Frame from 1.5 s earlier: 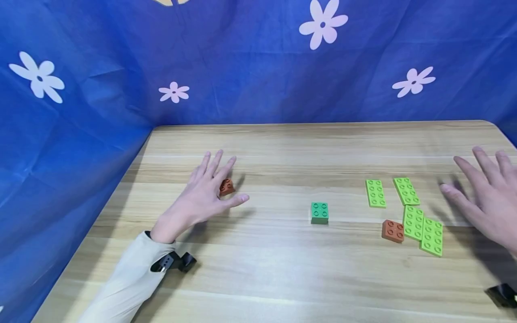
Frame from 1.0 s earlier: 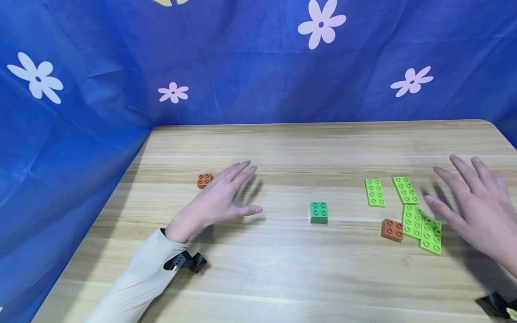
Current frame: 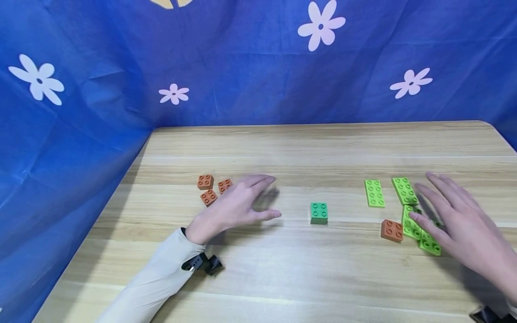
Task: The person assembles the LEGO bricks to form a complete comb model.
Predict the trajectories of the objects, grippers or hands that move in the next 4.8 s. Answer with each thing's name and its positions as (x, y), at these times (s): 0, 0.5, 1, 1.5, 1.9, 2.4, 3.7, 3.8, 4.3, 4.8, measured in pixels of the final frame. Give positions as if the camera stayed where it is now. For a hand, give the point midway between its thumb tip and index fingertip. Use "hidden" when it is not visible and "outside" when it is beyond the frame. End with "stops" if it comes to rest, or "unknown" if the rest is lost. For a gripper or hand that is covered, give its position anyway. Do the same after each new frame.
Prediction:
brown 2x2 brick: (392, 231) (392, 231) (392, 231) (392, 231) (392, 231) (391, 229) (372, 221) (369, 221) (359, 217) (348, 215)
left hand: (263, 196) (272, 202) (285, 207) (294, 209) (300, 213) (303, 216) (301, 217) (302, 217) (302, 219) (301, 221)
right hand: (401, 199) (392, 215) (388, 225) (381, 227) (377, 227) (374, 232) (358, 220) (355, 220) (346, 218) (335, 215)

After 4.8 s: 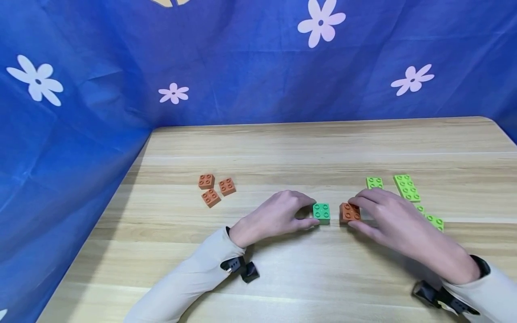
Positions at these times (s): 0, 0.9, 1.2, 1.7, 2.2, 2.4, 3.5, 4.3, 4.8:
brown 2x2 brick: (350, 214) (329, 211) (327, 210) stops
left hand: (303, 220) (303, 222) (303, 213) (306, 212) stops
right hand: (337, 214) (316, 213) (312, 210) (308, 209) (311, 211) (312, 212) (311, 212) (311, 212) (316, 210)

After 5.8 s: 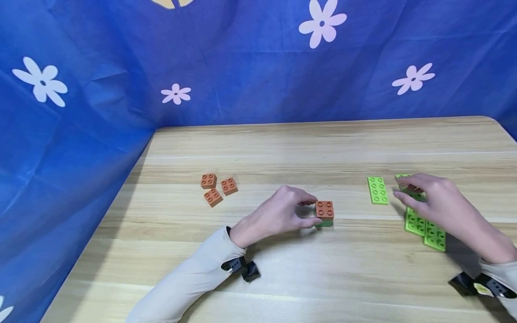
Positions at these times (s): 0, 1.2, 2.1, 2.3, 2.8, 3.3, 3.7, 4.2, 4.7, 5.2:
lime green 2x4 plate: (409, 187) (406, 187) (398, 181) (396, 181) (386, 187) (377, 189) (367, 197) (357, 202) (349, 200) (341, 202)
right hand: (384, 189) (397, 190) (391, 184) (389, 186) (378, 191) (370, 196) (356, 197) (349, 201) (343, 202) (333, 204)

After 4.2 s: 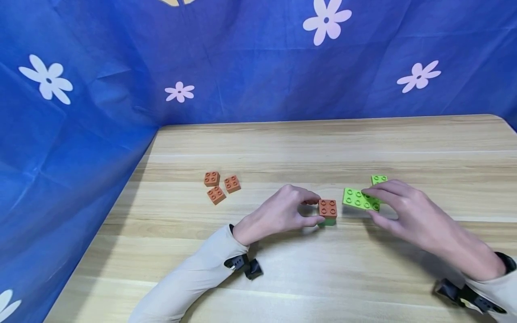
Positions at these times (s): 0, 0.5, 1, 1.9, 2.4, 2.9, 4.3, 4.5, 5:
lime green 2x4 plate: (362, 200) (354, 200) (347, 203) (339, 206) (338, 207) stops
right hand: (353, 199) (347, 201) (337, 203) (328, 206) (326, 206) stops

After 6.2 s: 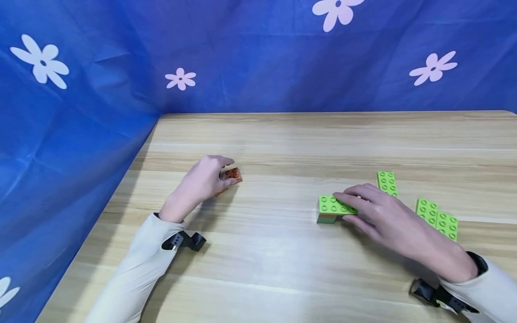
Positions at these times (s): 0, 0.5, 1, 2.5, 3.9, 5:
brown 2x2 brick: (233, 176) (234, 176) (242, 173) (277, 179) (307, 192) (330, 201)
left hand: (221, 172) (220, 178) (230, 179) (262, 180) (288, 193) (311, 202)

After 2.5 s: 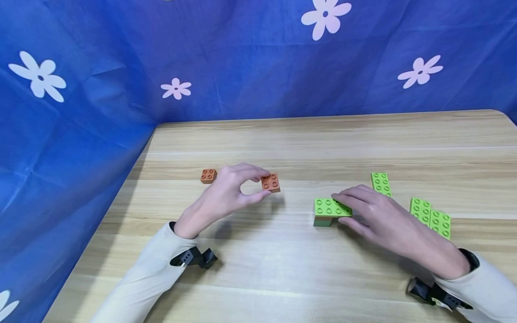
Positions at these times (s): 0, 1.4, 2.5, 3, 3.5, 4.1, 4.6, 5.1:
brown 2x2 brick: (271, 183) (299, 195) (322, 203) stops
left hand: (257, 185) (283, 197) (305, 204) stops

